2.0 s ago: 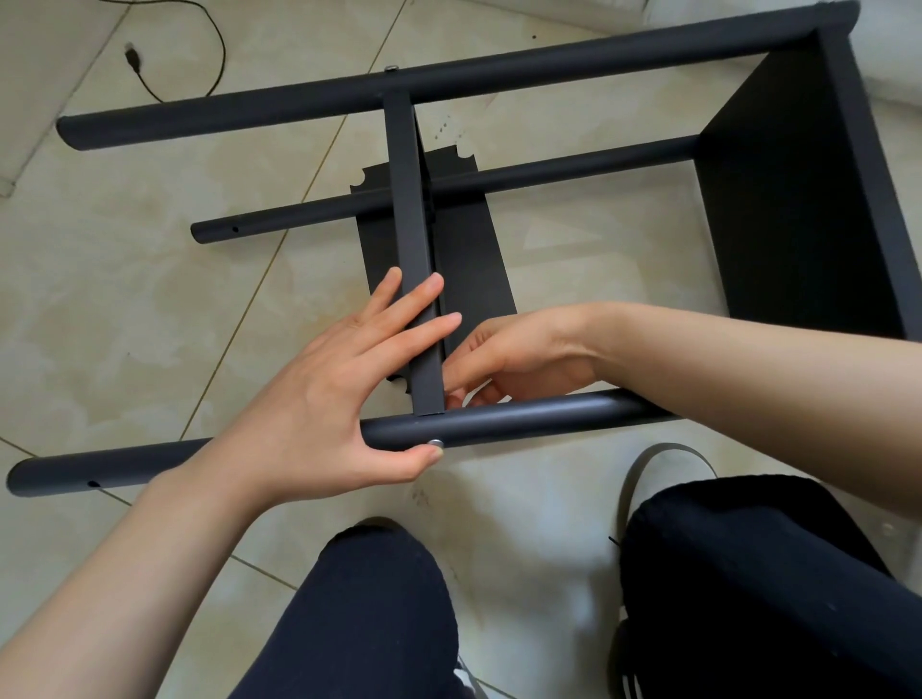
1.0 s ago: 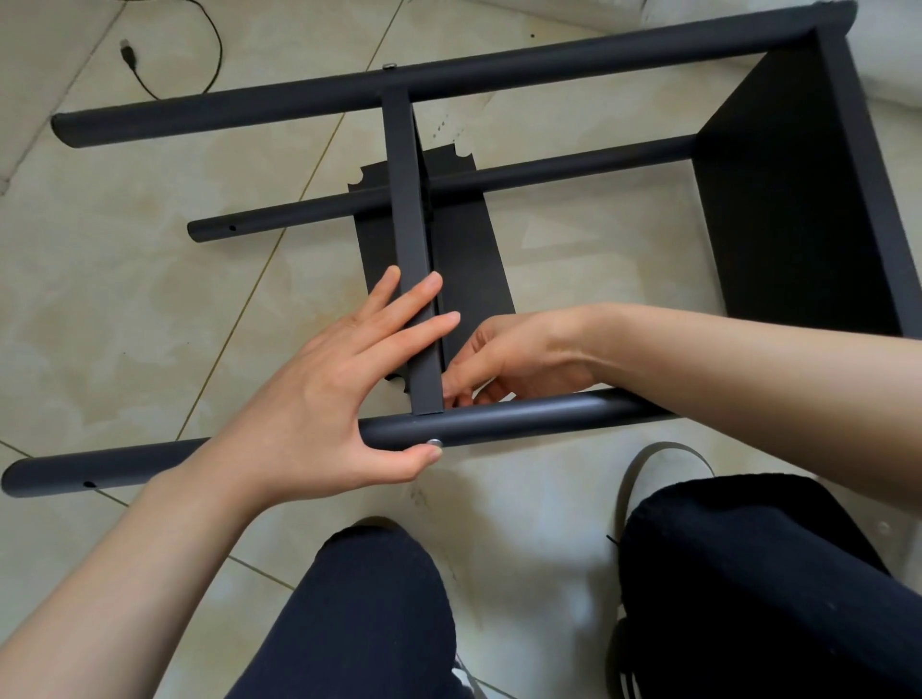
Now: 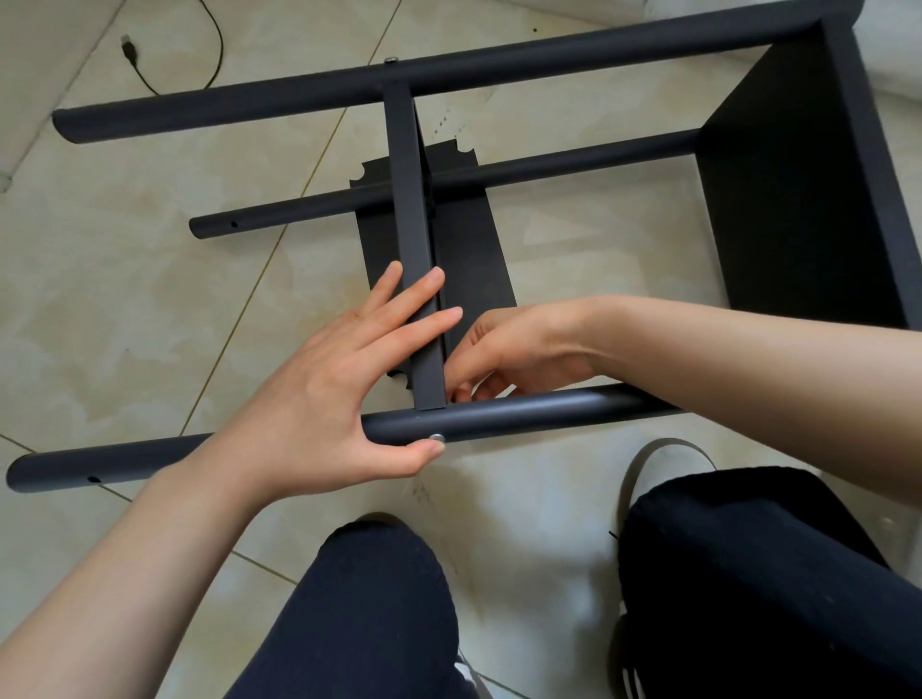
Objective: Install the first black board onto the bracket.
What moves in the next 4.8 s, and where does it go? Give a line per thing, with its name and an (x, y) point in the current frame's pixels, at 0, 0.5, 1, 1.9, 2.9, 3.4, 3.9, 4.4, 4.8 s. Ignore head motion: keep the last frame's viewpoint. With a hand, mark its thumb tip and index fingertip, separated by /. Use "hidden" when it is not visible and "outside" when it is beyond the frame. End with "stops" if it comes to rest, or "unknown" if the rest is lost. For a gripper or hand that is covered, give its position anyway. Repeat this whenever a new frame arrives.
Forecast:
black four-legged shelf rack: (425, 248) (424, 248) (425, 248) (419, 271) (428, 260) (451, 91) hidden hidden hidden
left hand: (443, 439)/(460, 306) (442, 438)/(459, 305) (441, 440)/(458, 306) (413, 439)/(406, 373) (330, 403)/(288, 376) (214, 220)/(65, 134) unknown
right hand: (442, 398)/(458, 410) (444, 394)/(454, 413) (439, 395)/(425, 402) (471, 402)/(471, 409) (510, 400)/(484, 369) (558, 348)/(556, 303) outside/(918, 372) unknown

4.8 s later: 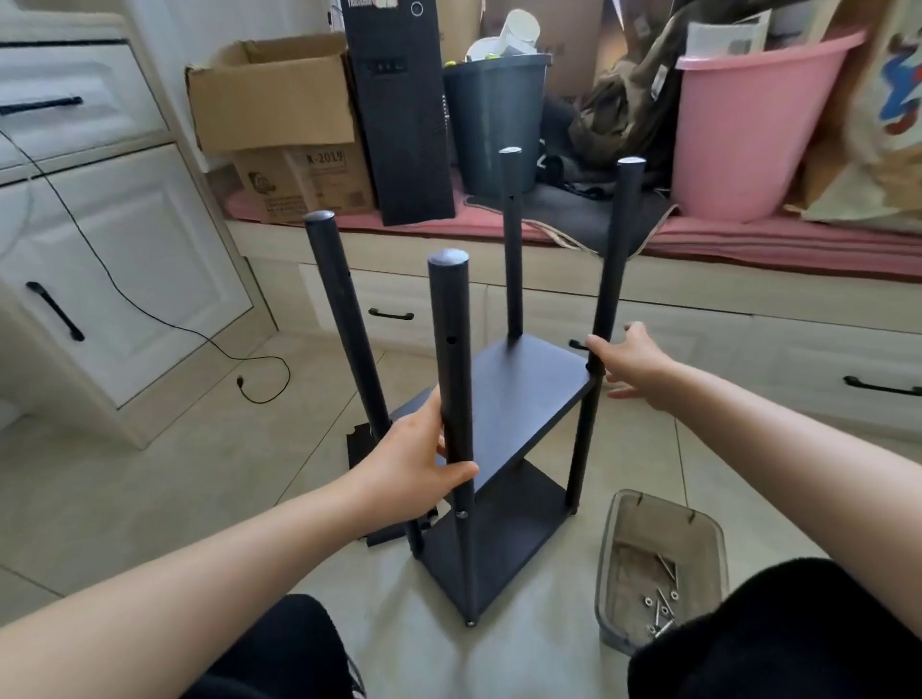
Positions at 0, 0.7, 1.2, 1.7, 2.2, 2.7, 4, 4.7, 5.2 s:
black four-legged shelf rack: (507, 401) (525, 412) (562, 398) (593, 391) (572, 389) (548, 390) (544, 377) (531, 383) (550, 387)
left hand: (476, 459)/(476, 401) (437, 444)/(449, 393) (483, 379)/(490, 362) (488, 346)/(490, 333) (464, 330)/(453, 318) (446, 384)/(417, 306) (490, 415)/(498, 394) (523, 467)/(550, 433) (536, 464)/(569, 409)
right hand: (589, 336)/(617, 330) (643, 371)/(645, 368) (699, 404)/(701, 409) (722, 401)/(727, 383) (678, 408)/(686, 392) (608, 430)/(617, 432) (614, 388)/(620, 371) (580, 402)/(583, 391) (617, 408)/(611, 379)

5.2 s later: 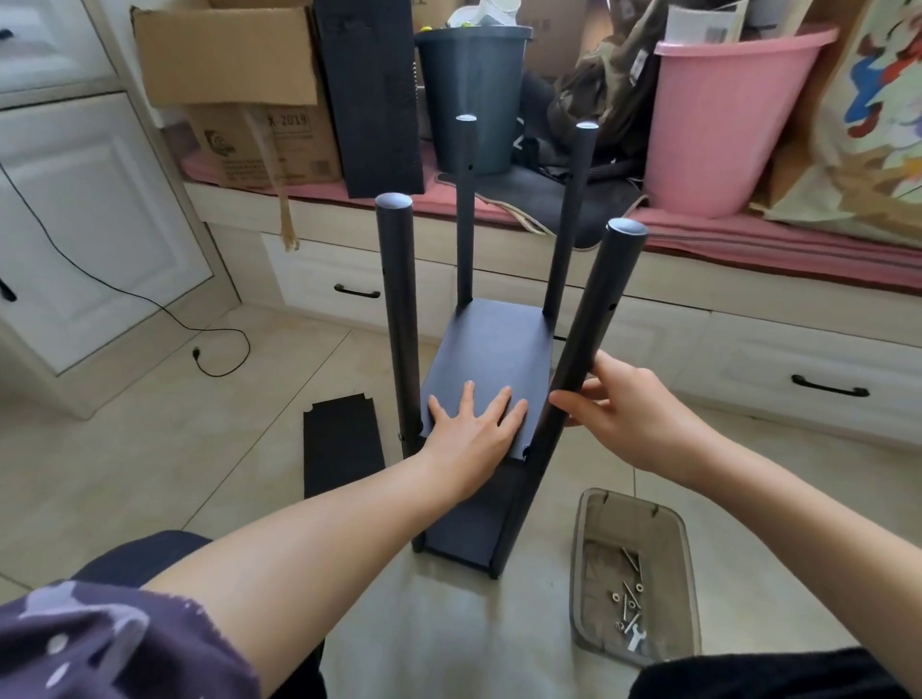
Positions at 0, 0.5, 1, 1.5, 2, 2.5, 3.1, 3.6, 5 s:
silver bolt: hidden hidden hidden hidden hidden hidden (582, 518) (564, 487) (559, 473)
left hand: (479, 448)/(515, 394) (514, 475)/(519, 400) (544, 467)/(522, 398) (543, 469)/(520, 408) (543, 468)/(514, 422) (546, 466)/(514, 419) (547, 468)/(527, 405) (507, 468)/(506, 484) (543, 464)/(550, 464)
right hand: (551, 395)/(545, 365) (546, 388)/(544, 367) (555, 400)/(559, 388) (631, 558)/(629, 563) (624, 603)/(631, 606) (618, 606)/(616, 604) (586, 532)/(582, 533) (572, 505)/(572, 503) (565, 477)/(563, 477)

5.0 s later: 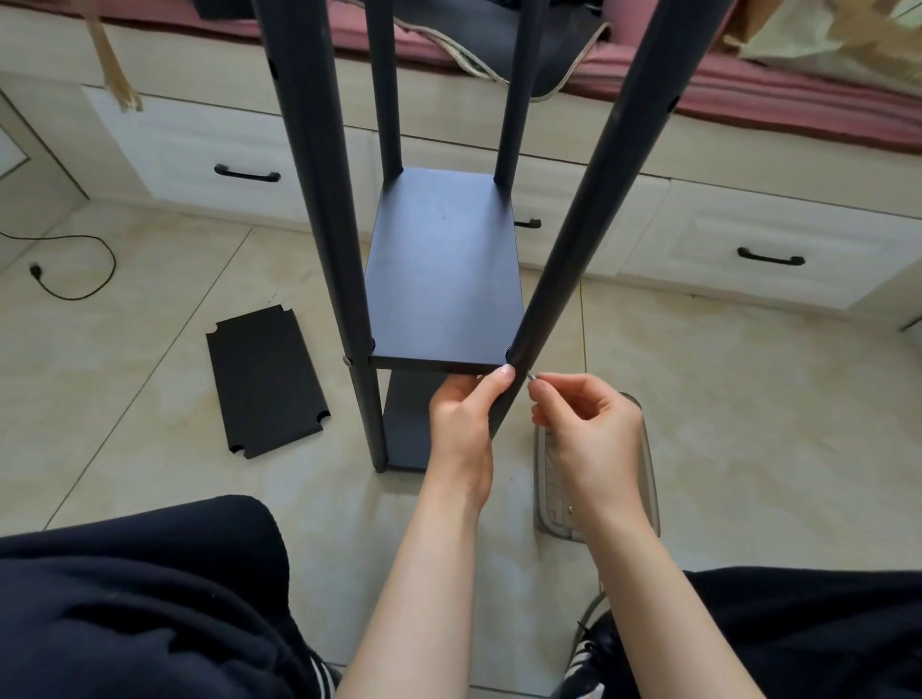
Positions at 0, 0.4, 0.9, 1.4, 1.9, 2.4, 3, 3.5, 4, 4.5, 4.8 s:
black four-legged shelf rack: (444, 267) (447, 266) (448, 268) (447, 267) (447, 269) (443, 267) (435, 270) (436, 268) (434, 272) (427, 270) (423, 272)
silver bolt: (532, 378) (535, 376) (534, 373) (535, 376) (531, 377) (530, 375) (521, 381) (516, 383) (515, 385) (509, 384) (505, 388)
left hand: (511, 368)/(517, 367) (513, 363)/(516, 364) (512, 367)/(515, 361) (511, 367)/(510, 360) (510, 366)/(510, 355) (507, 364)/(502, 354) (500, 365)/(496, 351) (499, 361)/(499, 350) (495, 361)/(499, 352) (481, 363)/(486, 355) (472, 362)/(483, 359)
right hand: (539, 381)/(537, 382) (540, 381)/(539, 380) (531, 376)/(539, 378) (534, 379)/(541, 363) (529, 380)/(536, 327) (529, 374)/(521, 342) (518, 381)/(510, 347) (513, 384)/(501, 351) (515, 388)/(514, 343) (504, 395)/(508, 387) (506, 395)/(514, 376)

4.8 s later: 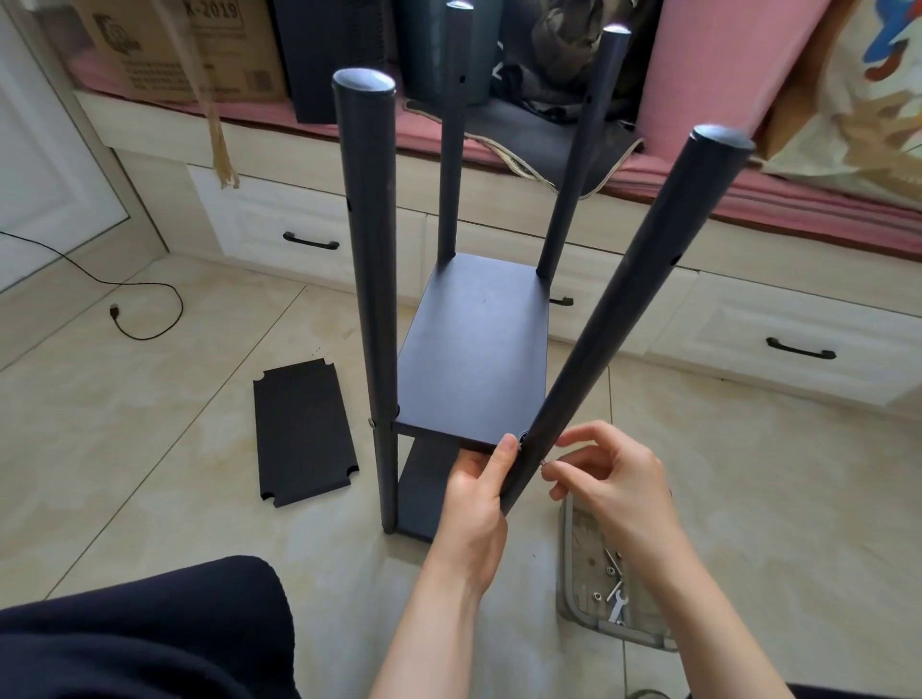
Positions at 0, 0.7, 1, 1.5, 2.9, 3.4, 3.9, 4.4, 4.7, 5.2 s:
black four-legged shelf rack: (474, 349) (471, 349) (470, 349) (471, 347) (470, 344) (472, 336) (483, 347) (482, 346) (491, 343) (491, 339)
silver bolt: (545, 464) (534, 463) (533, 461) (533, 462) (521, 461) hidden hidden hidden hidden hidden
small silver nut: hidden hidden hidden hidden hidden hidden (570, 568) (570, 568) (570, 568) (588, 547)
left hand: (514, 436)/(522, 432) (505, 438)/(509, 424) (502, 435)/(507, 423) (504, 435)/(508, 426) (497, 465)/(483, 440) (533, 451)/(519, 384) (540, 455)/(508, 402) (521, 453)/(494, 422) stops
right hand: (545, 471)/(554, 454) (532, 465)/(527, 432) (533, 466)/(524, 422) (533, 464)/(519, 428) (522, 460)/(511, 423) (530, 412)/(511, 423) (578, 442)/(564, 453) (621, 590)/(610, 591) (588, 579)/(578, 574) (575, 564)/(571, 562)

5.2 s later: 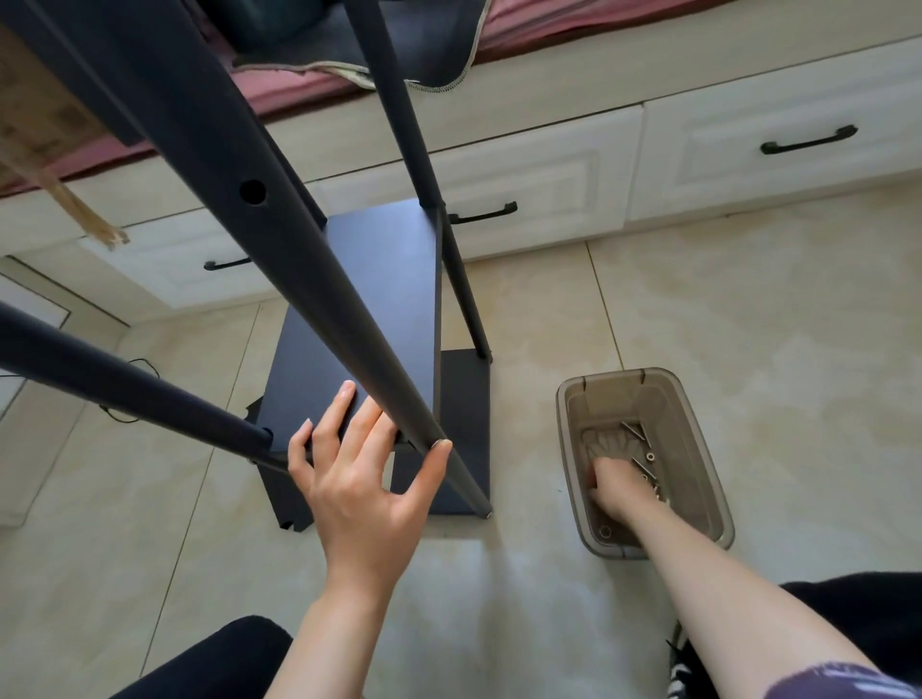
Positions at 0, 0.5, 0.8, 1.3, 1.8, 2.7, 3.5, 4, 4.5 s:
black four-legged shelf rack: (357, 320) (345, 327) (334, 330) (293, 326) (232, 328) (199, 405) (234, 454) (236, 456) (241, 449)
small silver nut: (604, 469) (614, 443) (498, 396) hidden hidden hidden hidden hidden hidden
left hand: (438, 435)/(413, 403) (436, 436)/(410, 400) (440, 437)/(408, 391) (393, 427)/(377, 372) (280, 415)/(277, 376) (209, 487)/(206, 453) (256, 534)/(256, 513) (254, 535)/(252, 564) (255, 537)/(245, 461)
right hand: (601, 486)/(598, 484) (624, 449)/(622, 452) (502, 386)/(507, 393) (389, 390)/(399, 404) (330, 409)/(340, 416) (344, 415)/(353, 414) (347, 450)/(357, 449) (351, 457)/(360, 459) (357, 461)/(357, 459)

